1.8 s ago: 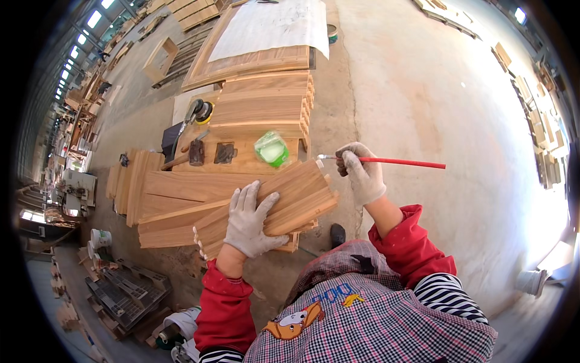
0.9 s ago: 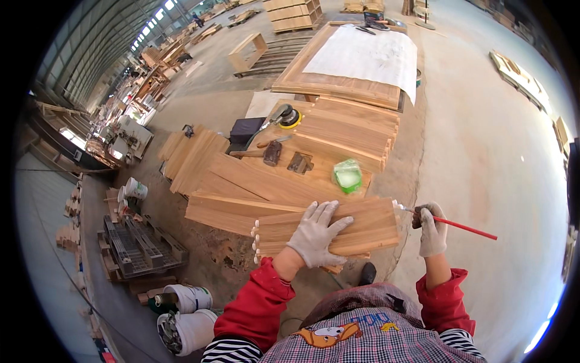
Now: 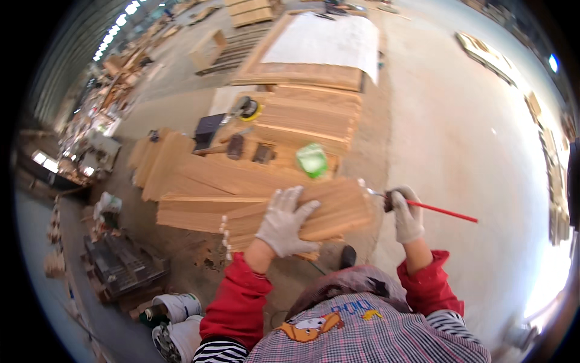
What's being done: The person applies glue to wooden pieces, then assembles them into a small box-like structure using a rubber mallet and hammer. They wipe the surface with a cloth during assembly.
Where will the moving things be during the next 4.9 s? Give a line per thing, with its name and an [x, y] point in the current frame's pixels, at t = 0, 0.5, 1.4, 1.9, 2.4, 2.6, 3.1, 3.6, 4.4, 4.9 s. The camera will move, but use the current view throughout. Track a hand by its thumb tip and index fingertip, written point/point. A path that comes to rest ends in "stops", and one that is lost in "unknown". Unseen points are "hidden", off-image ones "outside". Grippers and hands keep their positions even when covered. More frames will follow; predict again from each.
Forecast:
red-handled glue brush: [424, 206] [424, 216] [425, 199] [421, 218] [420, 218] [426, 219] [423, 228] [421, 242] [431, 231] [432, 221]
right hand: [396, 195]/[389, 196] [388, 205]/[383, 207] [388, 193]/[381, 197] [391, 205]/[384, 204] [389, 204]/[383, 202] [393, 207]/[387, 205] [391, 214]/[385, 215] [390, 228]/[385, 219] [397, 226]/[390, 219] [400, 219]/[392, 216]

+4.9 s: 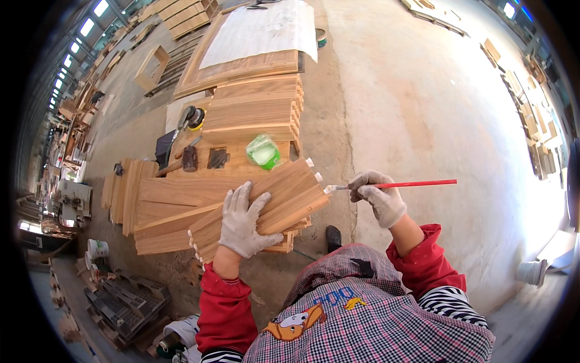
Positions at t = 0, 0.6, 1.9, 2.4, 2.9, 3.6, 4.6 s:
red-handled glue brush: [393, 185] [389, 174] [348, 126] [288, 139] [284, 146] stops
short dovetailed wooden board: [260, 208] [259, 208] [256, 213] [256, 214] [250, 216] [256, 218] [188, 331]
left hand: [281, 235]/[265, 195] [281, 235]/[266, 196] [283, 239]/[268, 199] [284, 237]/[270, 197] [283, 235]/[266, 194] [226, 260]/[249, 245] [178, 347]/[177, 327]
right hand: [360, 191]/[350, 189] [354, 184]/[346, 181] [335, 135]/[327, 134] [282, 142]/[278, 143] [296, 160]/[291, 151] [308, 176]/[297, 170] [216, 323]/[198, 291]

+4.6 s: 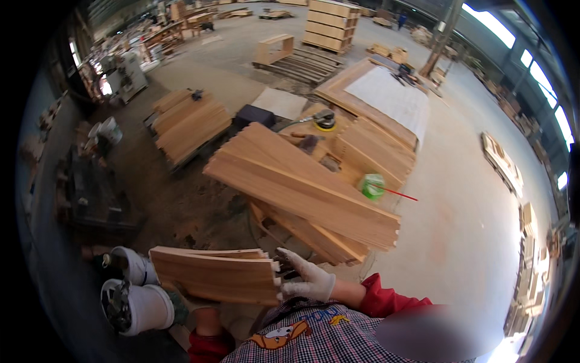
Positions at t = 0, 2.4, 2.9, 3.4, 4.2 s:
short dovetailed wooden board: [216, 278] hidden hidden hidden [207, 80]
short dovetailed wooden board: [217, 253] hidden hidden hidden [214, 74]
long dovetailed wooden board: [301, 200] [237, 170] [198, 155] [212, 117] [239, 78]
long dovetailed wooden board: hidden [251, 165] [212, 153] [223, 119] [248, 83]
right hand: [286, 285]/[283, 247] [249, 191]/[265, 184] [199, 166]/[219, 169] [211, 124]/[228, 134] [235, 80]/[245, 92]

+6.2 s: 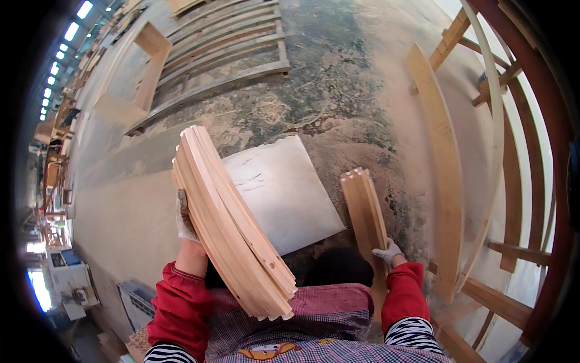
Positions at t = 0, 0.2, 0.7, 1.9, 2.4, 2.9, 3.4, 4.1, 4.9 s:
short dovetailed wooden board: [228, 229] [237, 232] [247, 239] [370, 172] [388, 171] [376, 171] [380, 176] [386, 173] [291, 206]
short dovetailed wooden board: [246, 216] [250, 223] hidden [172, 234] [200, 252] [190, 255] stops
long dovetailed wooden board: [370, 231] [371, 229] [364, 216] stops
left hand: [182, 191]/[207, 179] [178, 206]/[198, 191] [182, 211]/[211, 198] [178, 233]/[184, 232] [219, 262]/[226, 264] [211, 278]/[192, 270] [213, 280]/[193, 268] [212, 280]/[202, 275] [237, 291]/[236, 294]
right hand: [374, 250]/[384, 238] [377, 240]/[391, 228] [239, 274]/[244, 230] [400, 191]/[393, 193] [415, 192]/[410, 191] [402, 189]/[399, 186] [406, 189]/[403, 185] [413, 186]/[408, 181] [295, 212]/[296, 214]

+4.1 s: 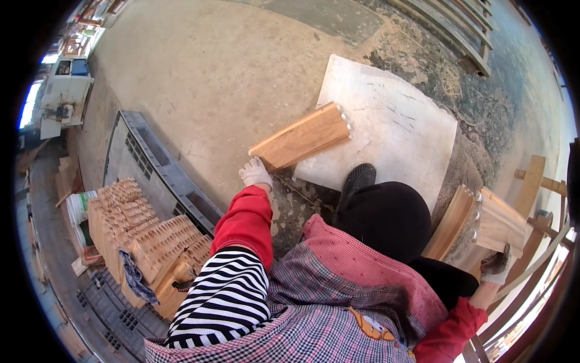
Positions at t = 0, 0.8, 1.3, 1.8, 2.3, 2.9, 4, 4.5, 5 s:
short dovetailed wooden board: [502, 224] [417, 171] [410, 161] stops
short dovetailed wooden board: [301, 138] [364, 151] stops
long dovetailed wooden board: [449, 229] [449, 229] [449, 229] [449, 229] [449, 229] [449, 229] [449, 229] [441, 231] [459, 206]
left hand: [265, 171]/[255, 158] [292, 204]/[286, 205] [291, 140]/[281, 145] [449, 113]/[427, 112] [438, 133]/[419, 119] [438, 166]/[421, 149] [439, 200]/[424, 186] [444, 198]/[432, 190] [442, 190]/[439, 179]
right hand: [507, 247]/[504, 239] [422, 180]/[418, 181] [478, 230]/[477, 222] outside outside outside [475, 333]/[472, 327] [417, 253]/[436, 255] [432, 240]/[456, 232]

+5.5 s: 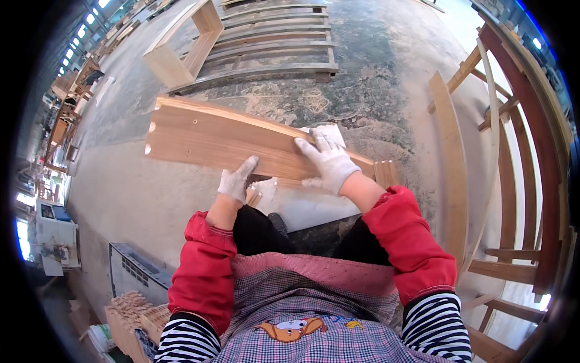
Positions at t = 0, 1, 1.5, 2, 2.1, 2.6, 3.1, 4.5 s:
long dovetailed wooden board: [263, 145] [219, 125] [223, 125] [229, 117] [230, 112] [236, 126] [238, 121] [251, 115]
left hand: [254, 159]/[253, 149] [232, 153]/[229, 150] [237, 147]/[234, 145] [241, 140]/[234, 143] [243, 137]/[233, 142] [235, 134]/[230, 130] [229, 111]/[211, 99] [232, 104]/[222, 94]
right hand: [308, 180]/[304, 137] [342, 179]/[342, 171] [344, 181]/[343, 173] [343, 181]/[343, 171] [342, 178]/[342, 168] [542, 272]/[541, 248] unknown

